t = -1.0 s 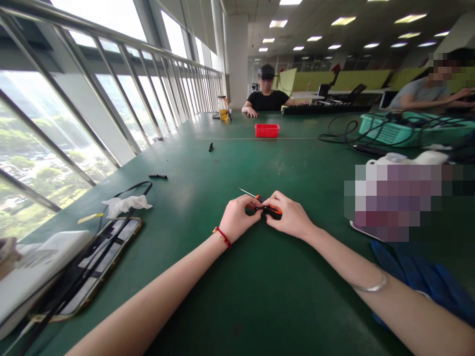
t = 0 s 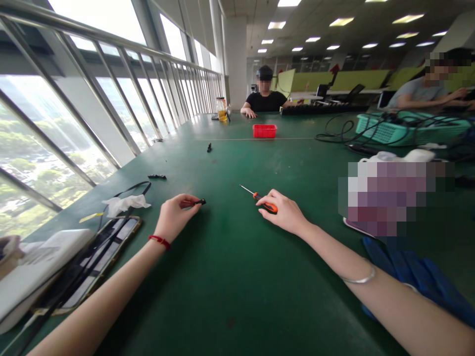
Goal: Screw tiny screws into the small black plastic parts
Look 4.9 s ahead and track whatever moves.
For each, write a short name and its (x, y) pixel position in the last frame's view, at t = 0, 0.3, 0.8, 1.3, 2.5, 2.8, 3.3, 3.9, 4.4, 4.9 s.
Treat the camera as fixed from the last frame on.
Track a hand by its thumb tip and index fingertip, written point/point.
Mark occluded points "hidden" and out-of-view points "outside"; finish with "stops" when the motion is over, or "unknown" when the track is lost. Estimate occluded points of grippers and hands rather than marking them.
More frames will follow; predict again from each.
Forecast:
orange and black screwdriver: (259, 199) (258, 199) (261, 198) (259, 200) (254, 203) (255, 206) (276, 190) (273, 193) stops
small black plastic part: (199, 202) (174, 199) (256, 208) (255, 208) (248, 212) (250, 213) (253, 211) (220, 205) (226, 205) (224, 203)
left hand: (203, 206)/(199, 204) (178, 203)/(173, 202) (255, 209)/(257, 208) (251, 212)/(253, 211) (246, 218)/(247, 217) (248, 220)/(249, 217) (252, 217)/(252, 218) (221, 208)/(222, 208) (227, 209)/(228, 209) (226, 206)/(227, 206)
right hand: (261, 212)/(258, 207) (262, 211)/(257, 207) (261, 210)/(260, 207) (261, 211)/(259, 208) (257, 217)/(253, 213) (258, 217)/(255, 216) (274, 196)/(271, 197) (271, 201)/(269, 203) stops

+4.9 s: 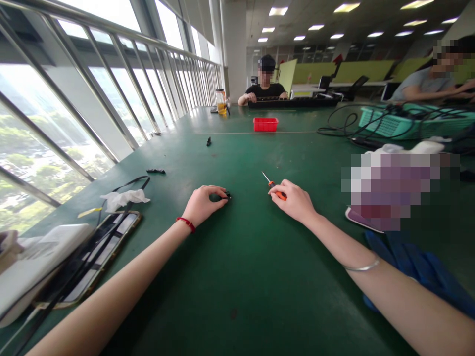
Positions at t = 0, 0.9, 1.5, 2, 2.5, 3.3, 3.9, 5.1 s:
orange and black screwdriver: (275, 187) (274, 187) (273, 187) (273, 187) (274, 187) (269, 176) (268, 179) (267, 181)
small black plastic part: (224, 197) (160, 204) (160, 203) (161, 204) (196, 202) (256, 197) stops
left hand: (227, 201)/(227, 200) (161, 205)/(157, 203) (157, 207)/(155, 204) (156, 207)/(154, 204) unknown
right hand: (273, 195)/(270, 197) (273, 195)/(269, 197) (273, 196)/(269, 197) (273, 196)/(270, 197) (273, 196)/(269, 192) (267, 159)/(275, 171) (265, 163)/(272, 174) (264, 167)/(271, 177)

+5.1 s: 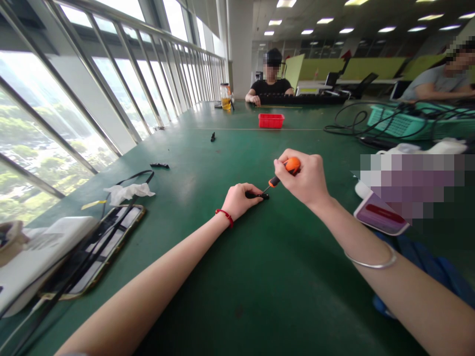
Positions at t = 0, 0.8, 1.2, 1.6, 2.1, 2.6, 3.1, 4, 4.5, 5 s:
right hand: (275, 163)/(282, 174) (274, 165)/(280, 175) (277, 159)/(283, 172) (278, 160)/(284, 172) (279, 161)/(284, 173) (272, 172)/(275, 166) (268, 170)/(274, 169) (268, 173)/(272, 170) (268, 174)/(274, 166) (274, 172)/(278, 170)

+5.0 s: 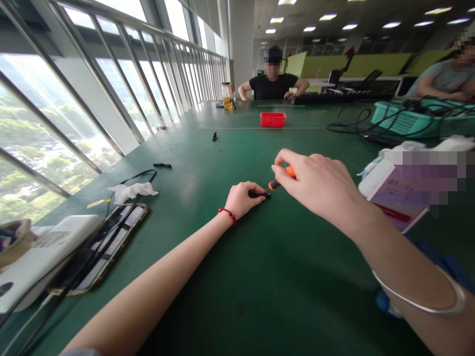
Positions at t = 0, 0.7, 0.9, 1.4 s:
right hand: (276, 170)/(280, 169) (281, 175)/(284, 180) (279, 178)/(278, 171) (281, 170)/(284, 175)

